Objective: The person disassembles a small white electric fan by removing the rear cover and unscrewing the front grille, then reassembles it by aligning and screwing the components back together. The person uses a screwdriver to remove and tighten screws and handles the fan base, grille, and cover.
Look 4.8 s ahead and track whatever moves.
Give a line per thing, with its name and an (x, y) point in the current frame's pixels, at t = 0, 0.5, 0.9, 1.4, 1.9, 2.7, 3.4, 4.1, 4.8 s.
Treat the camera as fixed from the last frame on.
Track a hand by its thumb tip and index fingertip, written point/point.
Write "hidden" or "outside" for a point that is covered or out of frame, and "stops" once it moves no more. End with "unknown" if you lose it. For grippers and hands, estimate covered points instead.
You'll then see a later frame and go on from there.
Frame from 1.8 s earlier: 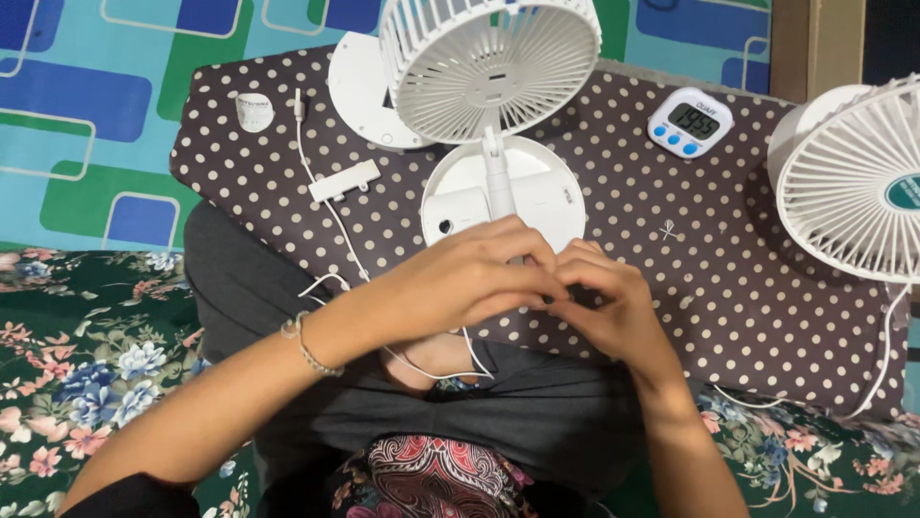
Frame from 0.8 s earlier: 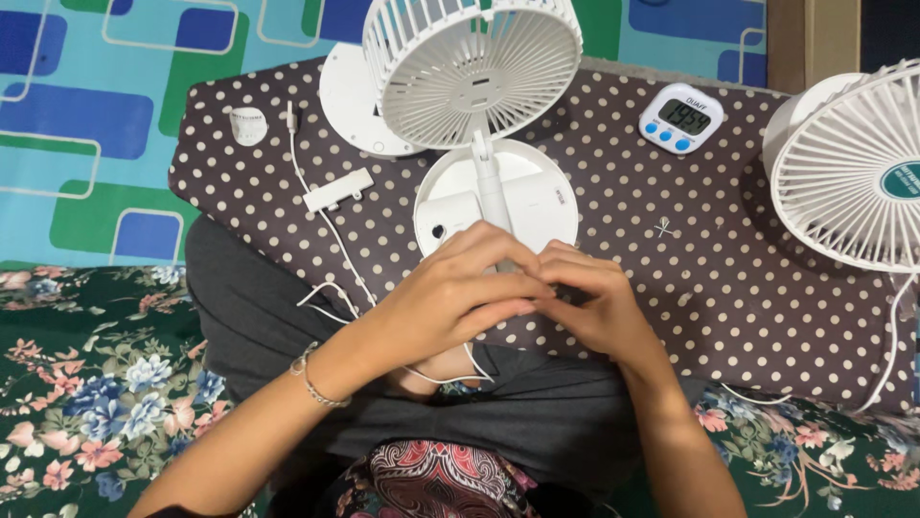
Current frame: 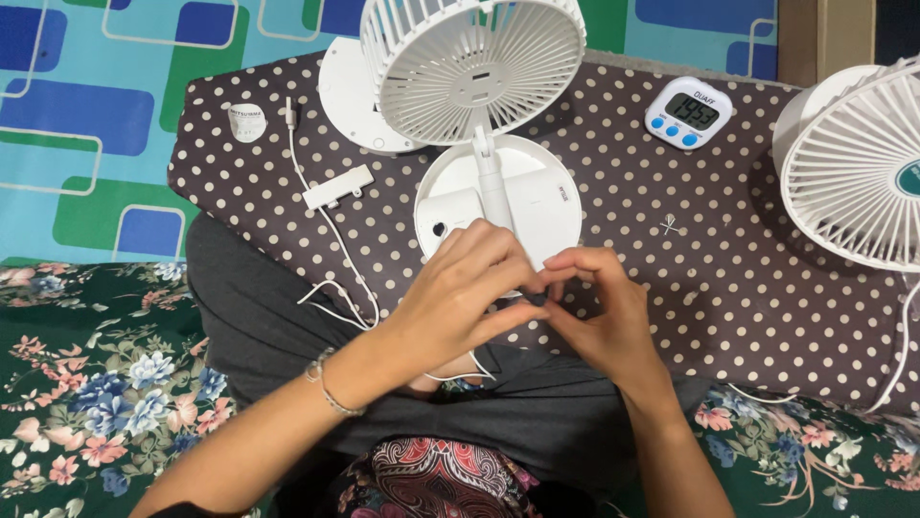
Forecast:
left hand: (534, 321)/(538, 287) (534, 320)/(553, 296) (526, 331)/(524, 303) (544, 321)/(526, 295) (527, 322)/(529, 299) (535, 325)/(550, 305) (533, 326)/(536, 288) (546, 318)/(529, 287) (538, 319)/(528, 294)
right hand: (534, 304)/(554, 260) (540, 306)/(555, 283) (538, 312)/(541, 290) (536, 305)/(548, 286) (534, 300)/(532, 284) (543, 310)/(546, 291) (533, 307)/(540, 292) (535, 298)/(562, 259) (526, 307)/(575, 239)

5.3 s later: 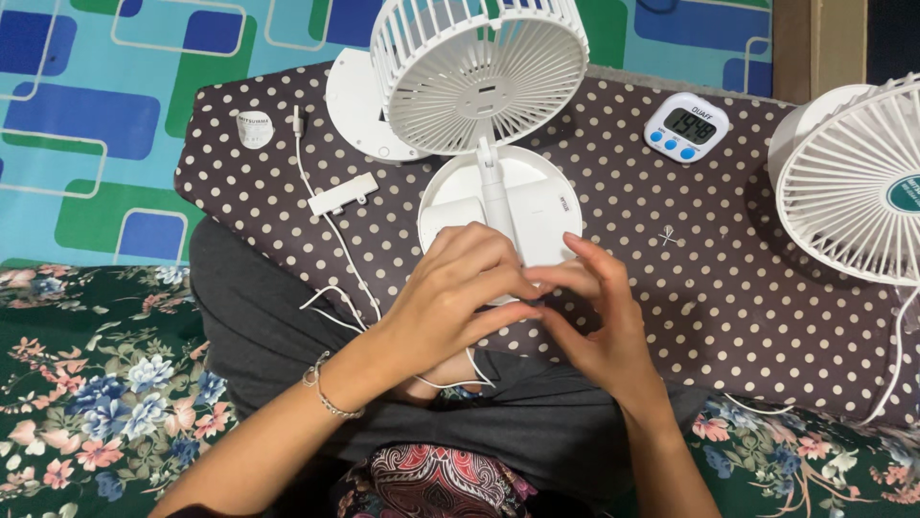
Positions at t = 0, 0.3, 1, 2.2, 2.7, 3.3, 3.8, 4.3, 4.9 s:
small black screwdriver: (530, 297) (529, 297) hidden hidden hidden hidden hidden hidden (645, 252)
left hand: (528, 320)/(527, 296) (536, 330)/(537, 287) (536, 324)/(538, 292) (538, 324)/(526, 294) (537, 325)/(529, 293) (532, 318)/(537, 289) (533, 320)/(540, 291) (530, 314)/(533, 285) (447, 204)/(433, 173)
right hand: (534, 313)/(569, 239) (532, 308)/(566, 246) (537, 308)/(569, 251) (533, 316)/(559, 253) (532, 316)/(558, 250) (536, 304)/(563, 245) (540, 305)/(568, 244) (530, 312)/(565, 244) (646, 255)/(711, 217)

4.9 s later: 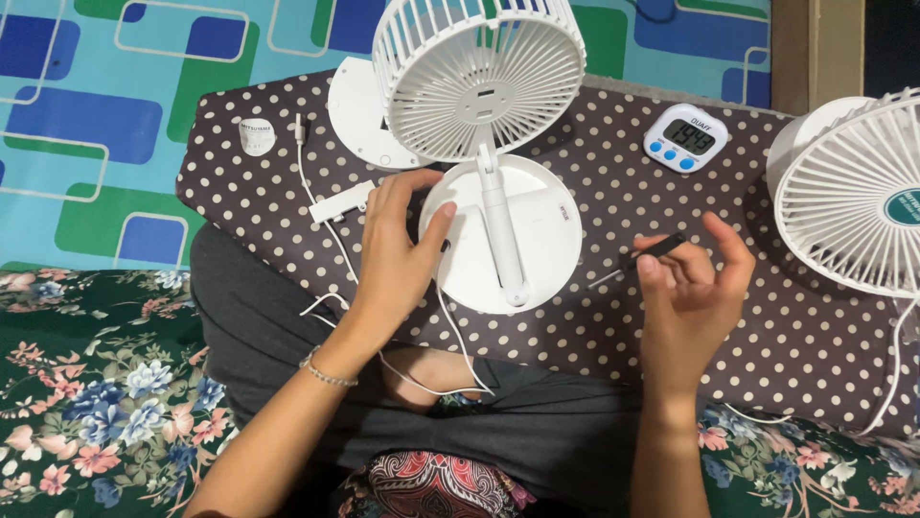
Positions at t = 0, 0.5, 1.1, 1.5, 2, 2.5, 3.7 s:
white folding fan without front grille: (486, 157) (486, 157) (491, 160) (498, 156) (504, 175) (497, 226) (481, 148)
small black screwdriver: (644, 256) (629, 259) (589, 235) (589, 235) hidden hidden hidden
left hand: (451, 208)/(437, 179) (477, 204)/(465, 180) (515, 202)/(491, 190) (517, 203)/(492, 196) (515, 229)/(507, 208) (501, 293)/(505, 278) (504, 186)/(503, 183)
right hand: (646, 259)/(709, 222) (624, 254)/(675, 221) (545, 301)/(571, 266) (553, 295)/(570, 264) (562, 290)/(609, 251) (580, 296)/(587, 269) (570, 311)/(579, 275)

